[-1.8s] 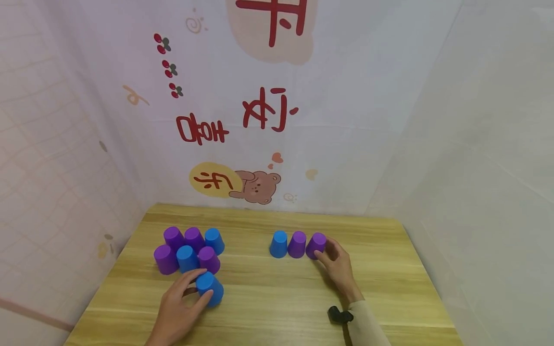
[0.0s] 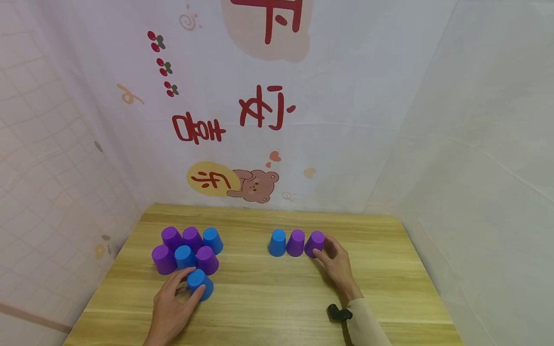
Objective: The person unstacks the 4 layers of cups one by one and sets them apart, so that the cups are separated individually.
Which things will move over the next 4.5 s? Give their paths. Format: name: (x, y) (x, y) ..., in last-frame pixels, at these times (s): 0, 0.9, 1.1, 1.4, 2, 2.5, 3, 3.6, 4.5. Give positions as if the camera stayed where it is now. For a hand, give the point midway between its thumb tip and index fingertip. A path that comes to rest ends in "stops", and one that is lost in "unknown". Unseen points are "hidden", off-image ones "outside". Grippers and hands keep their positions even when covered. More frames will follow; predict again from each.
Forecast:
left hand: (197, 280) (200, 277) (200, 278) (200, 277) (203, 275) (235, 265) (259, 258) (269, 245) (278, 239)

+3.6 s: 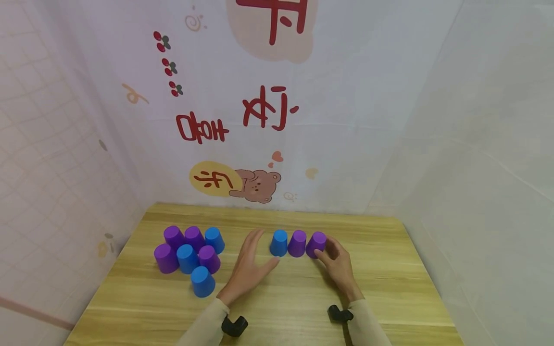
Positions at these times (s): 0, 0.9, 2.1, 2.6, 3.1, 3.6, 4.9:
blue plastic cup: (279, 243) (279, 243) (279, 242) (274, 242) (270, 239) (266, 239) (224, 244)
left hand: (271, 245) (280, 239) (282, 238) (278, 238) (273, 234) (267, 234) (221, 240)

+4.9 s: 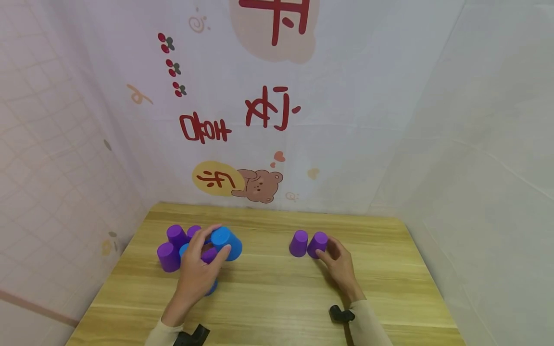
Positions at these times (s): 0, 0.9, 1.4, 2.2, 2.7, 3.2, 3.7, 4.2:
blue plastic cup: (226, 243) (182, 253) (171, 266) (176, 277) (179, 281) stops
left hand: (223, 238) (176, 245) (167, 258) (173, 270) (177, 273) stops

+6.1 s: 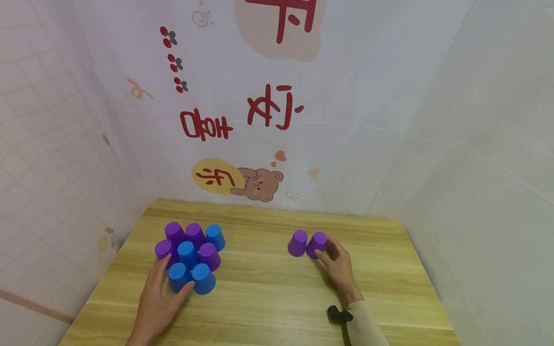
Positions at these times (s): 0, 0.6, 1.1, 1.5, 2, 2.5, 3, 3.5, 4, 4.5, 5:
left hand: (178, 270) (182, 263) (209, 255) (236, 250) (264, 245) (292, 240) (303, 239) (308, 240) (306, 240) (304, 239) (295, 233)

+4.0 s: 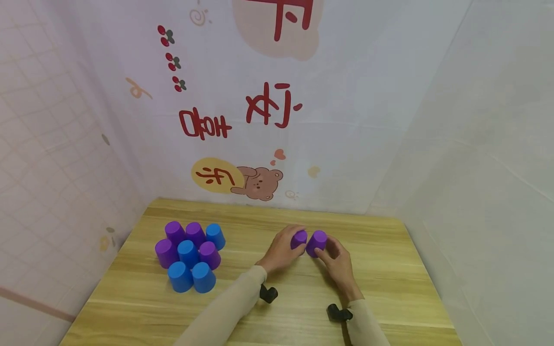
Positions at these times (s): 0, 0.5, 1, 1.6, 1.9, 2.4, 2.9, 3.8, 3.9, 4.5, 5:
purple plastic cup: (299, 240) (297, 241) (292, 237) (278, 239) (270, 241) (249, 239) (217, 238) (161, 249) (157, 249) (142, 260) (146, 269)
left hand: (306, 238) (303, 237) (295, 232) (280, 232) (271, 235) (246, 234) (213, 233) (151, 243) (147, 244) (133, 255) (137, 263)

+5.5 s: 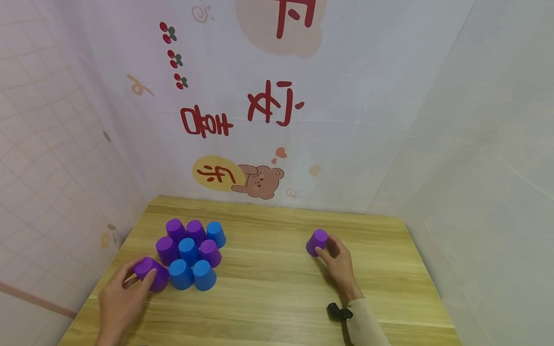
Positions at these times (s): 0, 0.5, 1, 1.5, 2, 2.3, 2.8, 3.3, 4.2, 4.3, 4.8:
purple plastic cup: (317, 242) (317, 242) (317, 242) (317, 242) (317, 242) (317, 242) (318, 241) (319, 236) (303, 229) (300, 228) (287, 227)
right hand: (319, 244) (319, 244) (320, 244) (320, 244) (320, 244) (320, 244) (321, 242) (322, 238) (306, 230) (303, 230) (289, 228)

